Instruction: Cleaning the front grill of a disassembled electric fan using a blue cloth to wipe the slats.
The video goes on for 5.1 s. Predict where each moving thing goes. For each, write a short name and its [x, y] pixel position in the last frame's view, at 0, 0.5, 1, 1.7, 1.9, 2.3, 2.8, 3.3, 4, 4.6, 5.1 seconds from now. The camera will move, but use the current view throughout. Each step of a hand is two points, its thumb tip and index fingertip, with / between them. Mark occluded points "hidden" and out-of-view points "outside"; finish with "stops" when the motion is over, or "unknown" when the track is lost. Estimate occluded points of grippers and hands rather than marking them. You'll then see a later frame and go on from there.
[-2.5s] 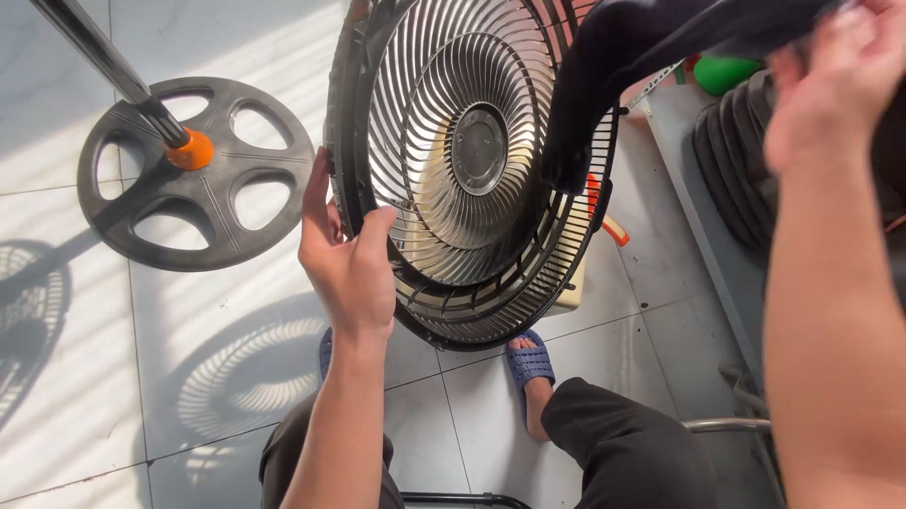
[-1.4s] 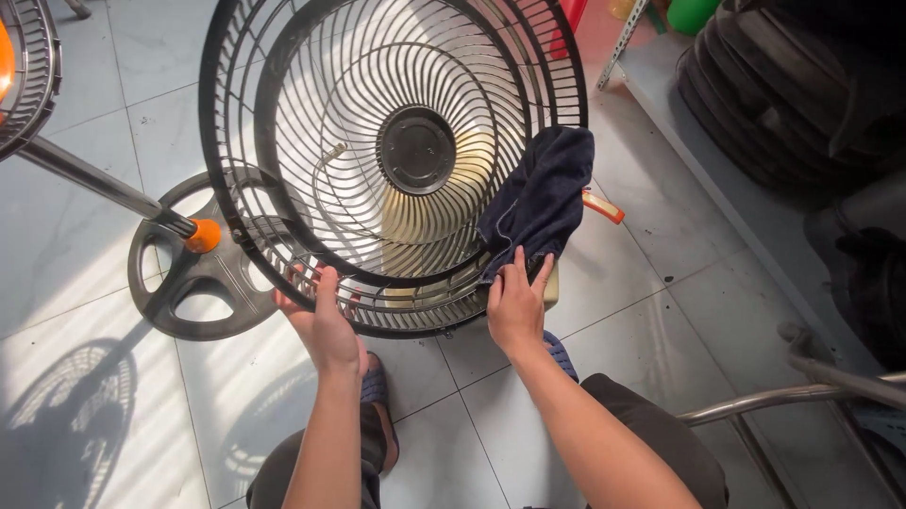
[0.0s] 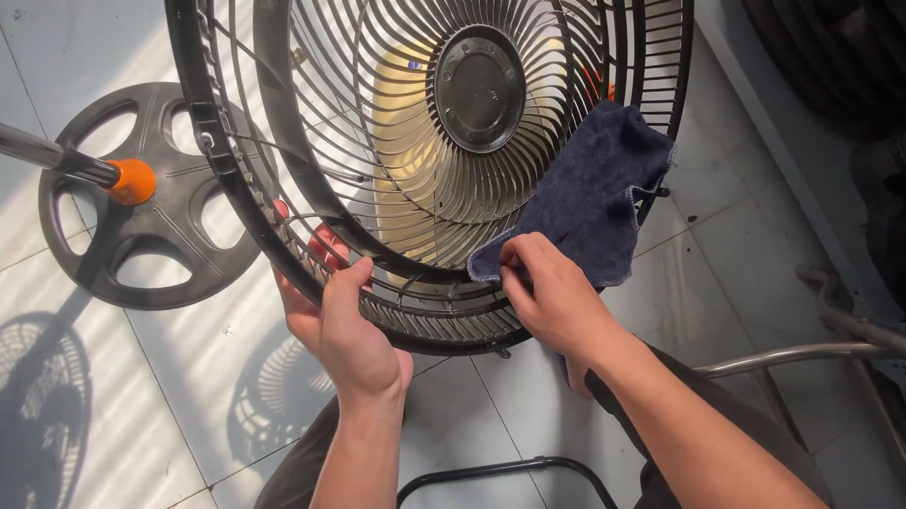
black round fan grill: [446, 120] [481, 109] [506, 105] [533, 103] [517, 98] [508, 106] [503, 153] [499, 158] [496, 145] [520, 128] [521, 114]
dark blue cloth: [592, 195] [592, 208] [588, 205] [592, 201] [585, 196] [576, 199] [575, 206] [574, 202] [576, 202] [584, 200] [586, 188]
left hand: [375, 261]/[326, 231] [391, 297]/[322, 239] [403, 306]/[317, 238] [405, 294]/[324, 232] [405, 290]/[319, 230] [413, 290]/[323, 231] [407, 285]/[321, 225] [410, 284]/[323, 223] [409, 285]/[317, 226] [420, 290]/[336, 225] [425, 284]/[336, 222]
right hand: [503, 271]/[499, 264] [476, 300]/[484, 317] [460, 304]/[478, 314] [499, 275]/[493, 268] [498, 280]/[496, 272] [495, 274]/[489, 275] [483, 280]/[467, 271] [477, 279]/[460, 259] [467, 281]/[459, 272] [465, 263]/[481, 277] [489, 254]/[505, 262]

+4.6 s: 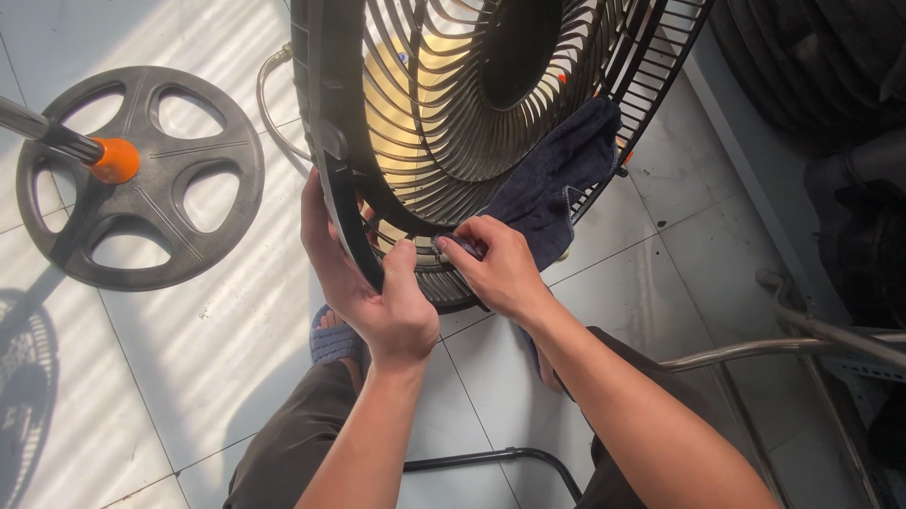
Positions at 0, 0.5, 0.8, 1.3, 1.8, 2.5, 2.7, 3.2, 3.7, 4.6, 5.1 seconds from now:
black round fan grill: [493, 96] [494, 84] [515, 65] [511, 68] [510, 78] [498, 79] [512, 85] [514, 92] [497, 96] [482, 95] [494, 98]
dark blue cloth: [555, 184] [559, 176] [563, 175] [564, 182] [567, 190] [566, 192] [572, 192] [575, 190] [561, 198] [558, 205] [570, 205]
left hand: [398, 246]/[321, 177] [403, 240]/[322, 175] [413, 244]/[336, 178] [412, 245]/[336, 179] [408, 248]/[340, 182] [408, 244]/[335, 178] [416, 251]/[346, 182] [413, 249]/[346, 183] [403, 249]/[333, 181] [402, 256]/[316, 183] [407, 258]/[326, 183]
right hand: [443, 241]/[458, 256] [467, 236]/[482, 245] [473, 238]/[484, 250] [481, 259]/[472, 267] [491, 260]/[500, 277] [481, 268]/[491, 286] [461, 268]/[471, 277] [463, 257]/[467, 269] [457, 273]/[439, 264] [447, 288]/[428, 284] [436, 286]/[433, 282]

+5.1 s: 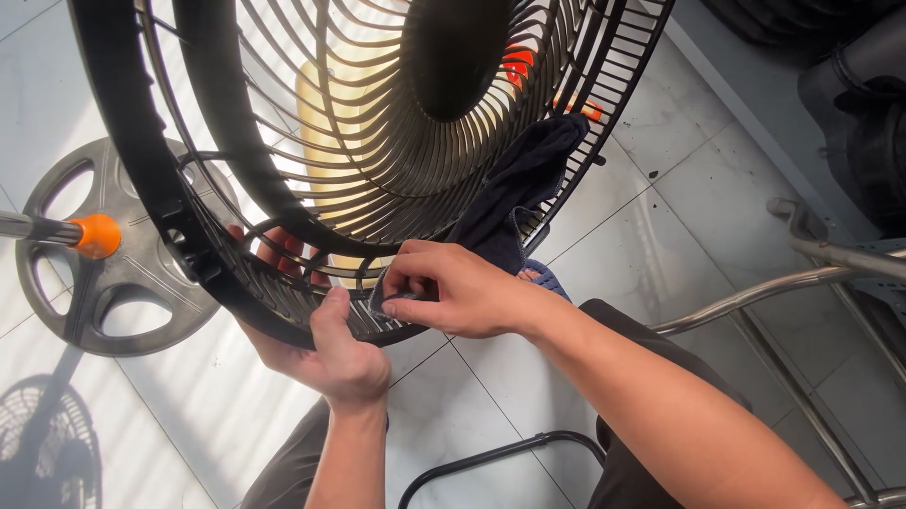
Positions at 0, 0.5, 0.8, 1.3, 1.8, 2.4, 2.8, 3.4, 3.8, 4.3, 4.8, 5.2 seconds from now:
black round fan grill: [389, 107] [387, 109] [394, 97] [404, 96] [404, 96] [418, 105] [418, 126] [371, 190] [386, 180] [387, 184] [403, 186] [394, 175]
left hand: [336, 296]/[233, 238] [334, 296]/[230, 239] [333, 296]/[231, 237] [339, 294]/[241, 234] [336, 289]/[243, 234] [336, 291]/[245, 236] [342, 296]/[262, 239] [333, 289]/[252, 237] [335, 289]/[251, 240] [338, 290]/[253, 244] [337, 291]/[257, 245] [331, 286]/[249, 236]
right hand: [388, 310]/[388, 305] [393, 308]/[390, 308] [409, 293]/[404, 287] [389, 303]/[376, 306] [409, 311]/[397, 328] [404, 311]/[398, 322] [387, 293]/[399, 285] [408, 312]/[427, 317] [424, 297]/[432, 300] [405, 296]/[425, 300] [408, 297]/[438, 298] [431, 268]/[436, 274]

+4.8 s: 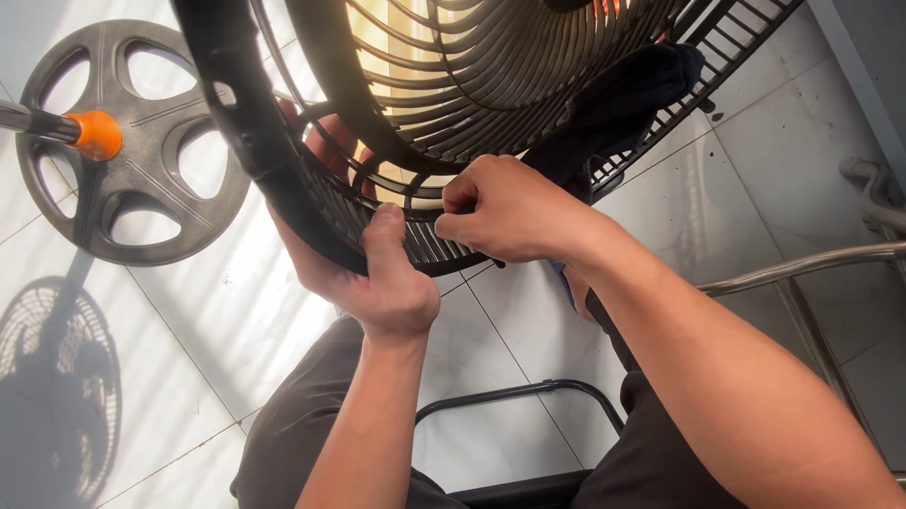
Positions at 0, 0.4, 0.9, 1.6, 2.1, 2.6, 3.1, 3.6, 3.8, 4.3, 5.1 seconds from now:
black round fan grill: [474, 78] [465, 60] [461, 56] [452, 68] [470, 63] [476, 56] [475, 56] [470, 46] [481, 42] [495, 43] [501, 52]
dark blue cloth: [612, 113] [611, 93] [608, 98] [608, 107] [615, 99] [609, 91] [610, 95] [605, 101] [612, 102] [609, 103] [611, 110]
left hand: [378, 209]/[284, 138] [373, 202]/[273, 125] [374, 199]/[265, 117] [371, 200]/[265, 120] [372, 206]/[269, 136] [375, 201]/[271, 125] [377, 202]/[273, 123] [368, 202]/[266, 123] [370, 203]/[271, 126] [381, 204]/[286, 130] [379, 202]/[302, 128]
right hand: [451, 226]/[489, 230] [480, 195]/[484, 202] [469, 218]/[444, 212] [461, 224]/[468, 229] [455, 216]/[459, 225] [486, 196]/[490, 207] [470, 202]/[471, 208] [457, 232]/[461, 239] [448, 217]/[457, 227] [448, 221]/[453, 230] [459, 242]/[465, 251]

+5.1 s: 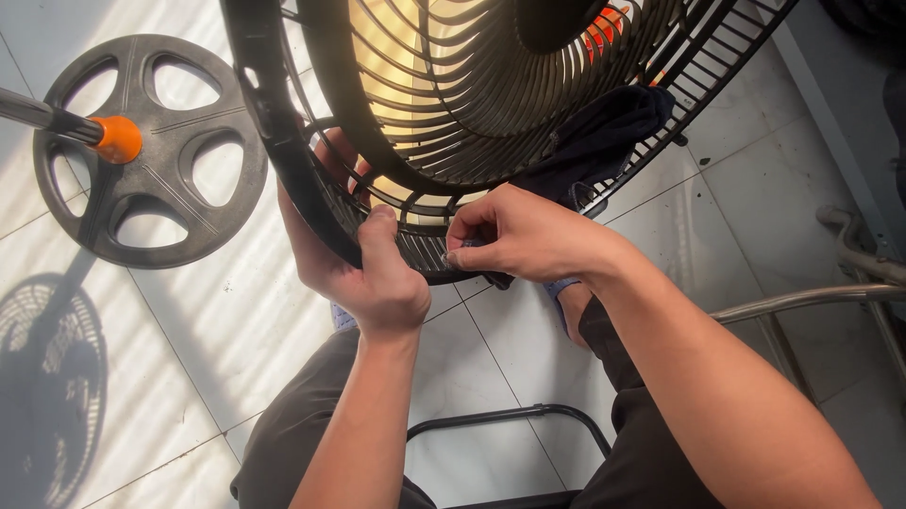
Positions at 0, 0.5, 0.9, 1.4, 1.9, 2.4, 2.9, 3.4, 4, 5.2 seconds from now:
black round fan grill: [495, 88] [501, 88] [504, 86] [500, 89] [490, 111] [493, 117] [497, 107] [488, 107] [510, 106] [451, 89]
dark blue cloth: [595, 144] [602, 147] [603, 144] [594, 147] [594, 148] [590, 146] [593, 146] [591, 143] [589, 153] [574, 157]
left hand: [381, 211]/[317, 141] [380, 217]/[307, 145] [381, 215]/[306, 142] [380, 213]/[318, 144] [379, 214]/[316, 143] [382, 211]/[314, 139] [377, 213]/[317, 142] [379, 211]/[318, 142] [381, 213]/[311, 137] [330, 208]/[261, 141]
right hand: [452, 256]/[457, 265] [458, 261]/[466, 269] [457, 232]/[466, 244] [464, 251]/[467, 260] [468, 251]/[467, 256] [476, 256]/[477, 263] [475, 248]/[483, 262] [464, 249]/[466, 254] [487, 272]/[460, 263] [634, 97]/[640, 88]

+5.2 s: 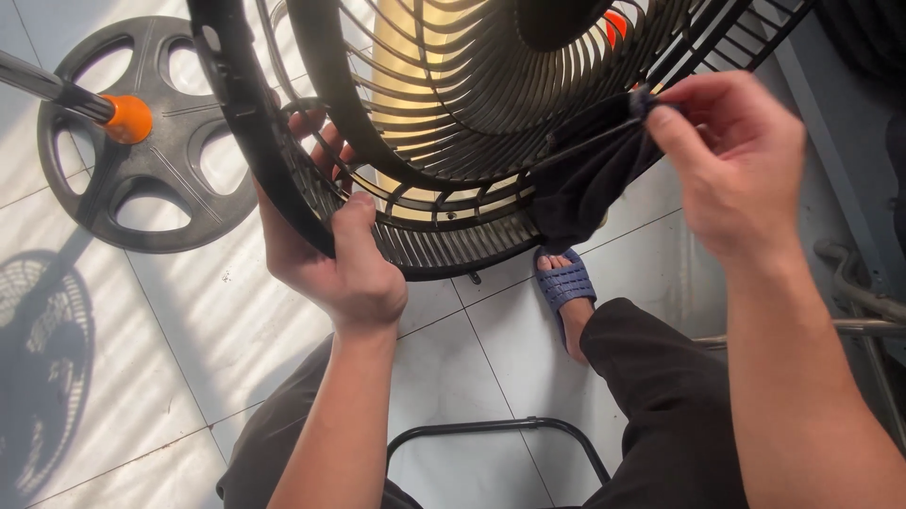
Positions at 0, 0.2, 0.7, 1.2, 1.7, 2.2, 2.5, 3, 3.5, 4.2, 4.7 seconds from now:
black round fan grill: [488, 88] [462, 81] [460, 45] [460, 31] [445, 61] [434, 68] [423, 93] [421, 98] [413, 97] [416, 96] [422, 93]
dark blue cloth: [595, 167] [703, 100] [629, 130] [617, 144] [604, 166] [599, 157] [595, 155] [598, 146] [605, 140] [561, 151] [601, 130]
left hand: [356, 196]/[295, 123] [334, 198]/[280, 130] [334, 220]/[264, 157] [319, 194]/[256, 142] [337, 203]/[334, 190] [335, 199]/[327, 170] [328, 195]/[324, 160] [331, 188]/[327, 164] [332, 187]/[328, 168] [334, 186]/[321, 173] [335, 187]/[323, 187]
right hand: [658, 112]/[665, 104] [889, 25]/[855, 7] [544, 193]/[537, 174] [514, 222]/[509, 218] [492, 237]/[488, 241] [500, 226]/[496, 230] [491, 226]/[486, 229] [489, 206]/[484, 200] [526, 204]/[505, 205] [558, 133]/[561, 103] [568, 190]/[618, 215]

